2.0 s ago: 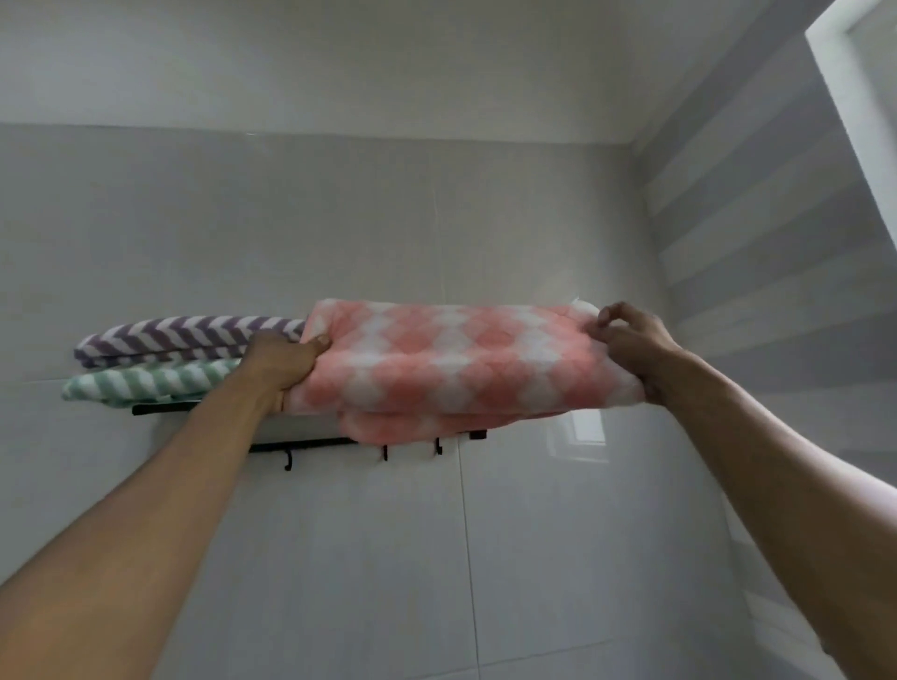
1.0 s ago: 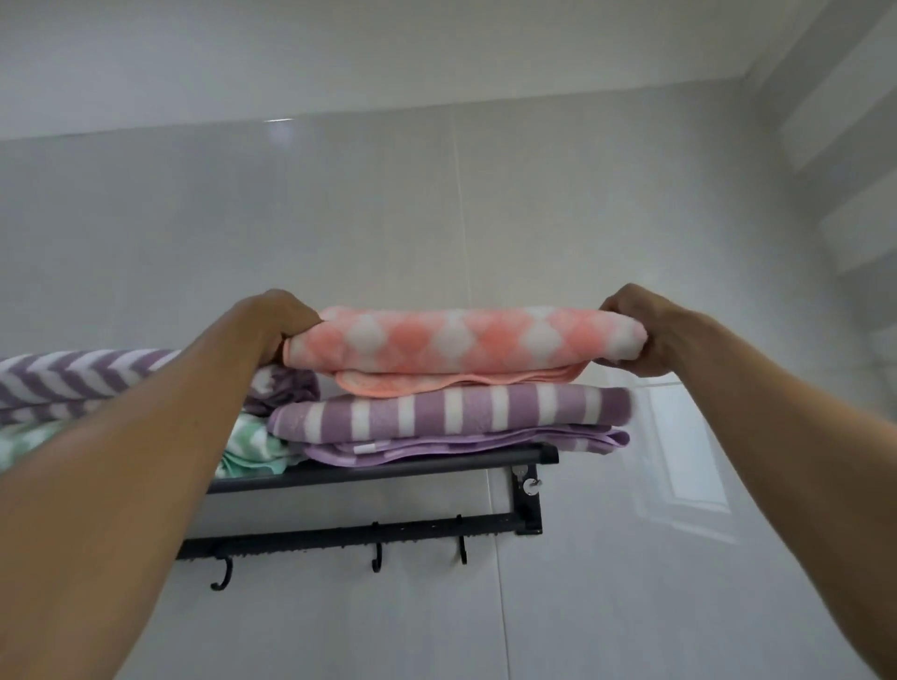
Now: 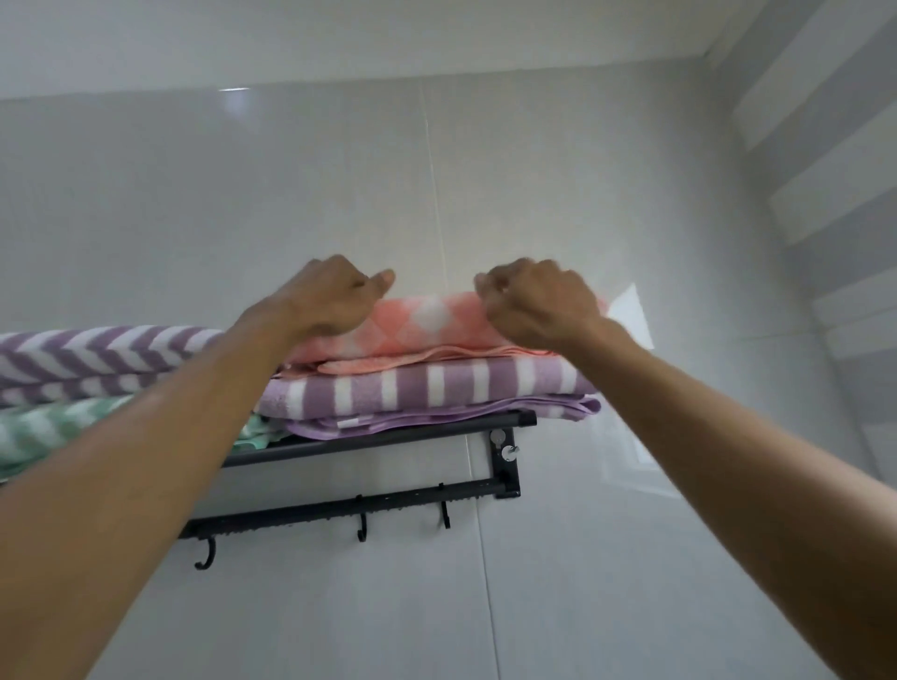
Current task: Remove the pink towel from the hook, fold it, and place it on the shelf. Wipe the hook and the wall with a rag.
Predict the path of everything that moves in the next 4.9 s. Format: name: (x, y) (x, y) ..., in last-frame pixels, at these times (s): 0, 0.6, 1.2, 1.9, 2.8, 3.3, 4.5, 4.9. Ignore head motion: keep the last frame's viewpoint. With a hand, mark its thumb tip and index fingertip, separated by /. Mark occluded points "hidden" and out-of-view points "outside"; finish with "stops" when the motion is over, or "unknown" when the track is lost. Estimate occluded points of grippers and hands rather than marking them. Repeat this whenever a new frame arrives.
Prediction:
left hand: (389, 268)/(369, 303) (354, 267)/(350, 317) (387, 408)/(403, 428) unknown
right hand: (483, 275)/(490, 302) (477, 307)/(485, 280) (574, 436)/(571, 382) unknown

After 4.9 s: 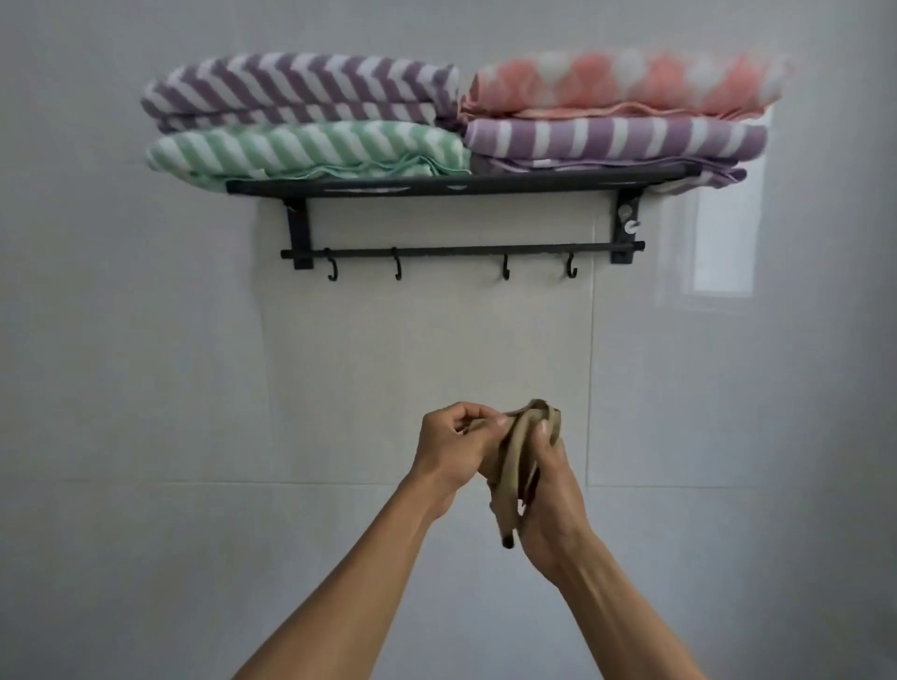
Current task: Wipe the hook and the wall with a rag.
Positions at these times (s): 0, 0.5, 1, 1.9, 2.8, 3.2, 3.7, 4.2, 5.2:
tan rag: (519, 456) (479, 398) (498, 323) (570, 229) (493, 228) (471, 235) (417, 266) (329, 268) (432, 254)
left hand: (504, 418)/(501, 421) (371, 341)/(357, 310) (386, 343)/(366, 309) stops
right hand: (535, 417)/(510, 417) (514, 370)/(483, 370) (484, 320)/(502, 309) (550, 226)/(567, 254) (483, 214)/(506, 228) (442, 239)/(471, 246) (390, 223)/(408, 233) (293, 242)/(304, 245) (430, 240)/(420, 232)

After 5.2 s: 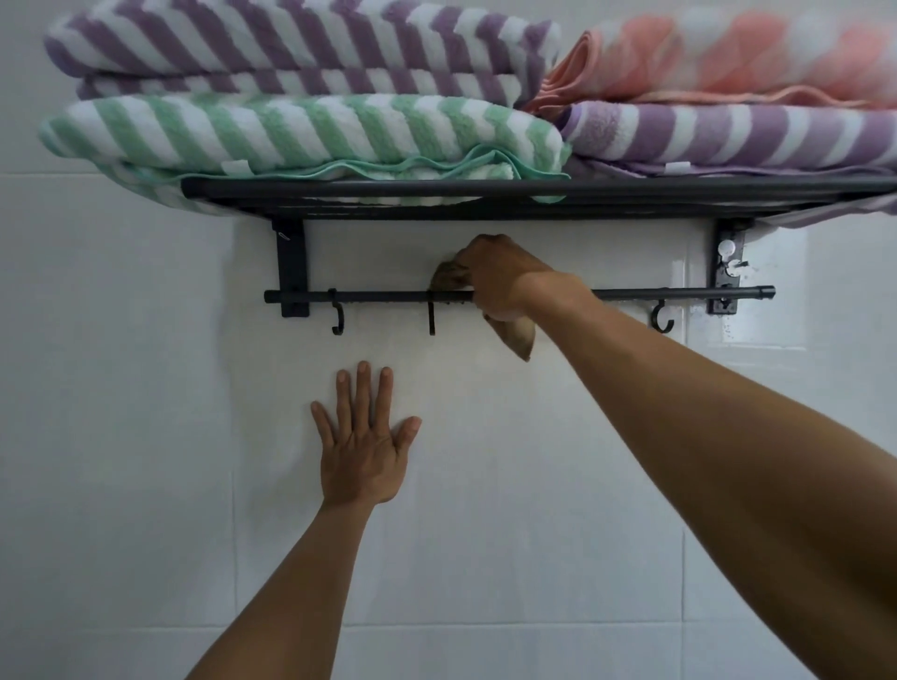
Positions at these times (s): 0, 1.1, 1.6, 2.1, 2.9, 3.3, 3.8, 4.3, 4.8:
tan rag: (484, 301) (761, 292) (715, 299) (674, 306) (619, 318) (613, 331) (615, 321) (608, 344) (521, 318)
left hand: (408, 417)/(377, 371) (450, 423)/(421, 379) stops
right hand: (483, 282)/(466, 271) (760, 290)/(758, 273) unknown

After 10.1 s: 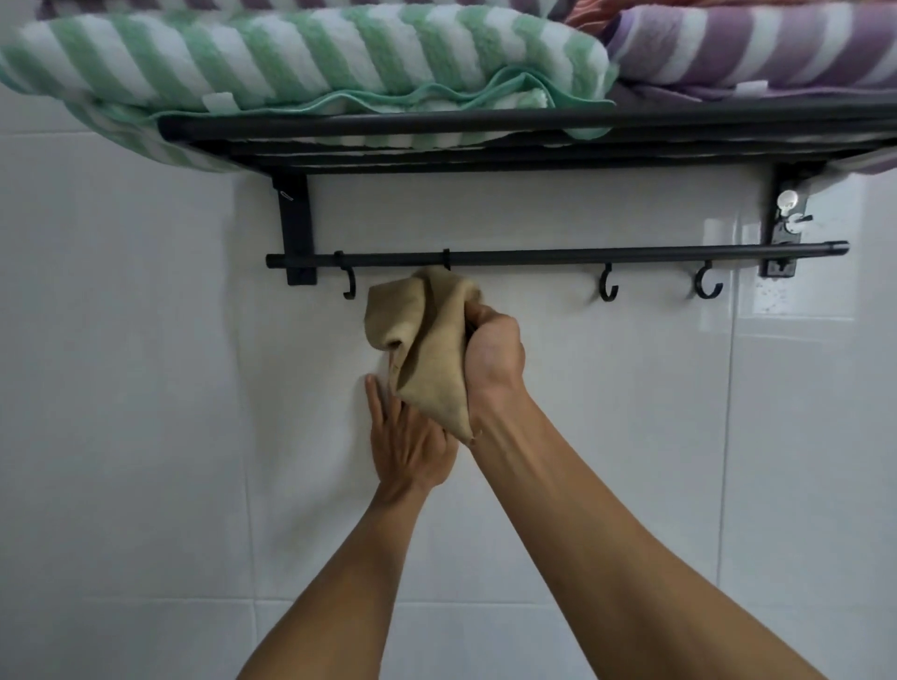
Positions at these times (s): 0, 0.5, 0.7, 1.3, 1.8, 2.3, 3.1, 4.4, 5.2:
tan rag: (428, 344) (662, 382) (723, 349) (732, 347) (664, 344) (506, 326) (358, 405) (695, 473) (480, 476)
left hand: (454, 421)/(425, 391) (428, 406)/(399, 359) (428, 407)/(399, 361) (426, 408)/(398, 361) (421, 405)/(396, 360) (398, 410)/(376, 365) (338, 435)/(319, 392) (337, 450)/(313, 408) (337, 459)/(316, 417)
right hand: (460, 316)/(431, 310) (704, 353)/(672, 334) (702, 362)/(703, 315) (698, 350)/(738, 317) (643, 349)/(665, 318) (489, 346)/(500, 307) (376, 433)/(355, 402) (680, 497)/(696, 455) (465, 518)/(474, 471)

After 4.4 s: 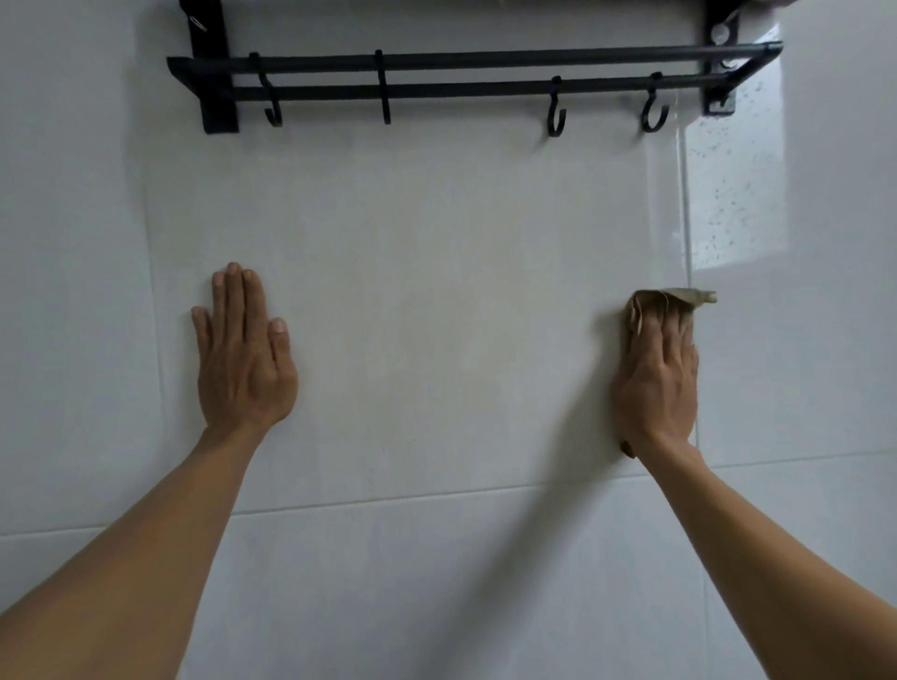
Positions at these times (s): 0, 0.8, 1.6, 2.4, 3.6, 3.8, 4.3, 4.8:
tan rag: (662, 320) (436, 346) (303, 430) (244, 458) hidden hidden hidden outside
left hand: (269, 321)/(239, 275) (270, 332)/(244, 286) (244, 392)/(234, 352) (208, 308)/(265, 356) unknown
right hand: (649, 348)/(661, 302) (423, 396)/(430, 340) (293, 483)/(265, 425) (258, 398)/(209, 378) unknown

